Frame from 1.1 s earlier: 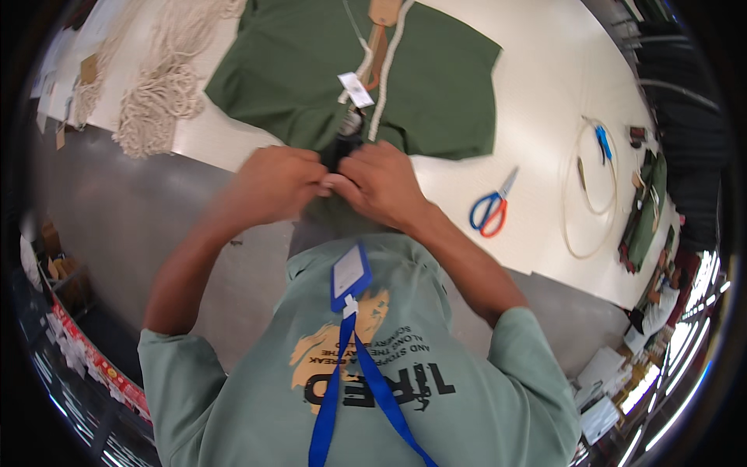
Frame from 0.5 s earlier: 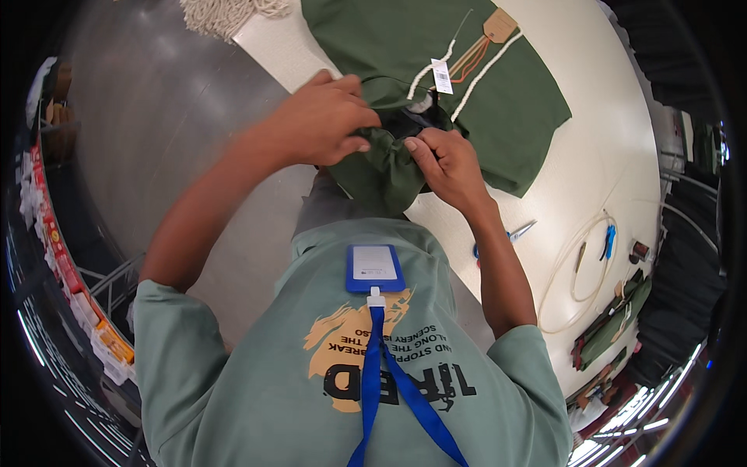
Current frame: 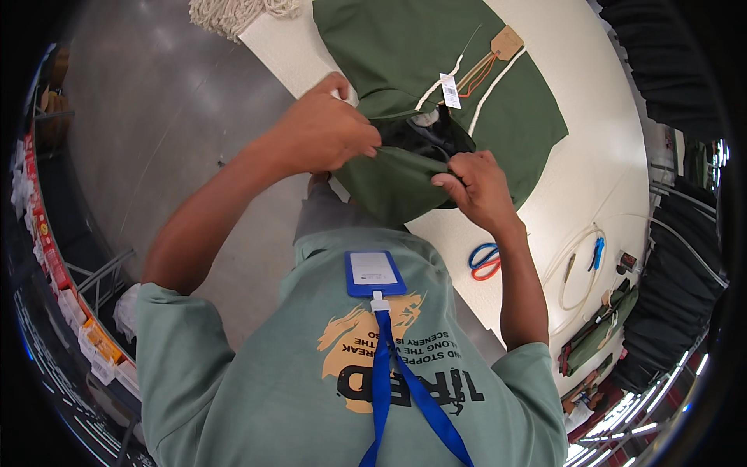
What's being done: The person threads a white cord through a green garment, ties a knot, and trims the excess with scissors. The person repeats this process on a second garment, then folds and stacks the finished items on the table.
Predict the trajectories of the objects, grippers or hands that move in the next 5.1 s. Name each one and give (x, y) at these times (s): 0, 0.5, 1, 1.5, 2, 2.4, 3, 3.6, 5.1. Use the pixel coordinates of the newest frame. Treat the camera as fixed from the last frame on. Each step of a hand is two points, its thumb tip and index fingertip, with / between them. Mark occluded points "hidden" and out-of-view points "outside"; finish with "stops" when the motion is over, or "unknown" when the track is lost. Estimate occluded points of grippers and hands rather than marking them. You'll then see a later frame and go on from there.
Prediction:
green shorts: (432, 105) (455, 111) (453, 115) (426, 114) (432, 115) (425, 115) (422, 114) (420, 111) (524, 95)
white drawstring cord: (493, 88) (493, 88) (493, 88) (421, 97) (454, 73) (451, 84) (450, 85) (455, 88) (512, 116)
metal threading needle: (472, 40) (472, 40) (472, 40) (447, 43) (495, 31) hidden hidden hidden (549, 85)
left hand: (364, 151)/(366, 146) (363, 188)/(356, 182) (332, 236)/(318, 233) (342, 256)/(341, 230) (335, 253)/(335, 232) (320, 238)/(322, 220) (320, 235)/(322, 219) (319, 231)/(320, 218) (489, 122)/(491, 125)
right hand: (432, 176)/(456, 182) (417, 172)/(438, 183) (413, 143)/(431, 149) (434, 67)/(443, 70) (485, 43)/(487, 46) (479, 56)/(482, 60) (478, 53)/(479, 65) (475, 74)/(478, 80) (520, 104)/(515, 112)

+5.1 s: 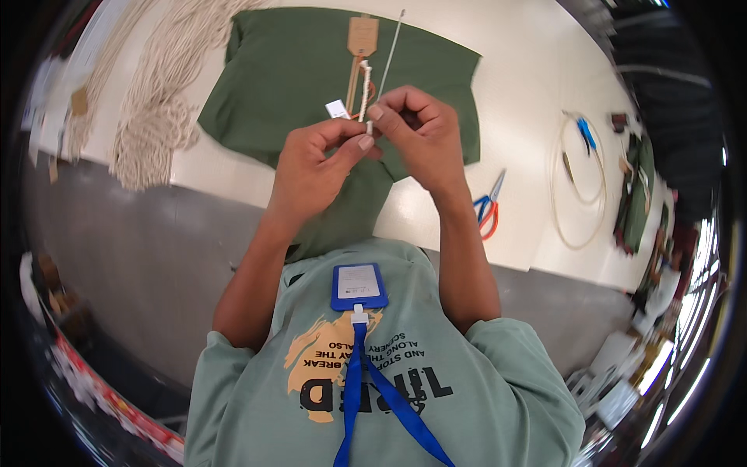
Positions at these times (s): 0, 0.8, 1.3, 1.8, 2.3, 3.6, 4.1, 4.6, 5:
white drawstring cord: (369, 126) (393, 156) (370, 141) (371, 150) (375, 154) (381, 160) stops
metal threading needle: (390, 61) (438, 108) (436, 127) (425, 122) (422, 125) (434, 136) (435, 132) (439, 134) (442, 132)
left hand: (365, 137)/(374, 133) (384, 161)/(393, 167) (370, 124)/(387, 128) (366, 132)/(384, 133) (372, 139)/(390, 136) (378, 147)/(392, 146) (382, 144)/(396, 142) stops
right hand: (374, 105)/(377, 112) (425, 124)/(422, 135) (435, 127)/(426, 129) (425, 120)/(414, 122) (426, 122)/(414, 126) (435, 134)/(424, 136) (432, 129)/(420, 134) (438, 131)/(426, 135) (442, 128)/(432, 133)

